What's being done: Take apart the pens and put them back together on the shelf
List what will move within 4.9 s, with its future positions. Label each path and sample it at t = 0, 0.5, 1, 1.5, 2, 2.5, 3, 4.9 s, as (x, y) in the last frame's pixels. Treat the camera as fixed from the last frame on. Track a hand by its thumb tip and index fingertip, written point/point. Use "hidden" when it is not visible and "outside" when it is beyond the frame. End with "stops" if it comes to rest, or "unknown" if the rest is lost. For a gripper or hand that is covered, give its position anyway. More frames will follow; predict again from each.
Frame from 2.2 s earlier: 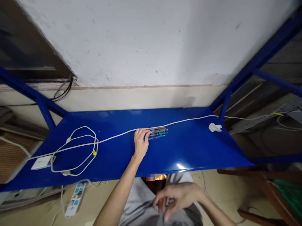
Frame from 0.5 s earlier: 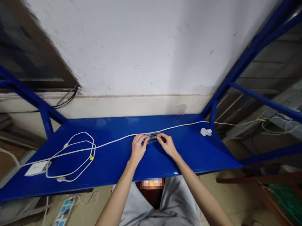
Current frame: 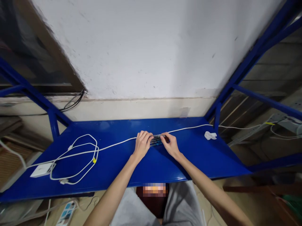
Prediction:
right hand: (160, 135)/(159, 136) (160, 134)/(157, 132) (160, 135)/(160, 134) (161, 136)/(165, 141) (160, 136)/(159, 137) (162, 135)/(159, 136) (163, 134)/(159, 133) (187, 129)/(182, 123)

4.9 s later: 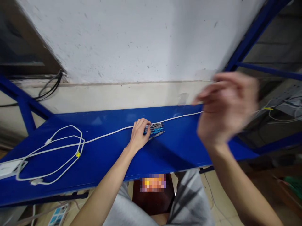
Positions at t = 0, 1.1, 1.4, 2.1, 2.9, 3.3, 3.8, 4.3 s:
black pen grip with refill: hidden hidden (152, 116) (154, 118) (154, 121) (153, 119) (158, 115) (153, 112)
left hand: (149, 127)/(151, 127) (152, 120)/(151, 122) (146, 118)/(146, 121) (147, 120)/(149, 123) (148, 121)/(146, 125) (146, 120)/(148, 122) (143, 119)/(145, 121) (147, 118)/(147, 120)
right hand: (193, 100)/(185, 93) (158, 119)/(158, 124) (152, 116)/(149, 117) (150, 120)/(149, 119) (156, 119)/(152, 121) (153, 120)/(150, 120) (161, 111)/(160, 115) (152, 117)/(151, 122)

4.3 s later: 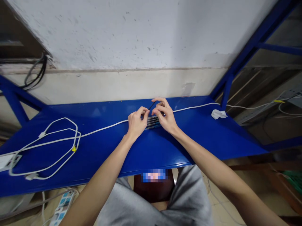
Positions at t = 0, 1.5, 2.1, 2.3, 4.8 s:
clear dark pen barrel: (146, 113) (156, 146) (151, 145) stops
black pen grip with refill: (154, 104) (163, 137) (160, 143) (156, 145) (156, 145)
left hand: (148, 111)/(148, 113) (155, 132)/(157, 130) (154, 121)/(155, 121) (153, 122)/(156, 122) (151, 119)/(155, 120)
right hand: (154, 110)/(153, 116) (159, 141)/(163, 146) (159, 141)/(158, 141) (156, 141)/(158, 139) unknown

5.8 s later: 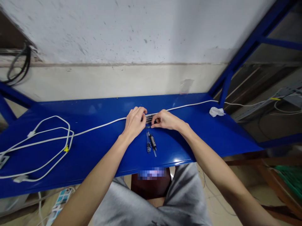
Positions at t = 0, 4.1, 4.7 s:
right hand: (151, 128)/(153, 126) (177, 99)/(168, 97) (148, 112)/(151, 116)

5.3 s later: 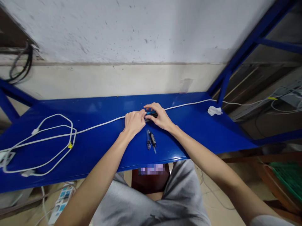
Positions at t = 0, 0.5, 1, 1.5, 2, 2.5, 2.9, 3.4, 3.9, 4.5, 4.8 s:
translucent blue pen barrel: (147, 114) (146, 113) (145, 113) (144, 111) (141, 108) stops
teal pen grip: (154, 113) (154, 113) (153, 111) (153, 112) (156, 119) (159, 127) (161, 132) (156, 133) (156, 134) hidden hidden
left hand: (142, 115)/(144, 116) (144, 113)/(145, 116) (146, 112)/(146, 114) (145, 111)/(146, 114) (138, 109)/(141, 111) stops
right hand: (146, 114)/(145, 112) (146, 114)/(144, 110) (154, 109)/(150, 111) (149, 112)/(148, 112) (152, 110)/(154, 116) (149, 128)/(152, 130) (151, 134)/(150, 134) (150, 135)/(147, 138) (152, 136)/(149, 139) (156, 126)/(153, 126) (159, 126)/(155, 123)

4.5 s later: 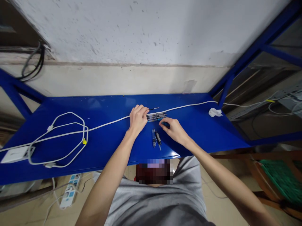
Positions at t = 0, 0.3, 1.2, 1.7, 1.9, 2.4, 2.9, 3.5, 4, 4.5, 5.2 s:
translucent blue pen barrel: (149, 109) (149, 111) (151, 132) (145, 142) (149, 142) stops
thin pen refill: (154, 109) (155, 108) (156, 124) (161, 125) (159, 127) (158, 140) stops
blue gel pen: (157, 120) (157, 120) (157, 120) (157, 120) (157, 120) (157, 121) (157, 122) (160, 119) (157, 110) stops
left hand: (148, 110)/(150, 112) (148, 112)/(149, 113) (152, 131)/(153, 131) (148, 129)/(147, 131) (149, 128)/(148, 130) (150, 129)/(149, 130) (148, 126)/(148, 127) (154, 121)/(156, 113) (151, 110)/(153, 111) (146, 111)/(150, 113) (147, 113)/(151, 115)
right hand: (161, 126)/(158, 126) (163, 126)/(160, 123) (157, 124)/(156, 123) (163, 113)/(164, 117) (159, 117)/(159, 121) (156, 119)/(155, 123) (160, 122)/(158, 122) (164, 113)/(163, 115) (159, 107)/(157, 110) (157, 108)/(154, 110) (156, 111)/(156, 110)

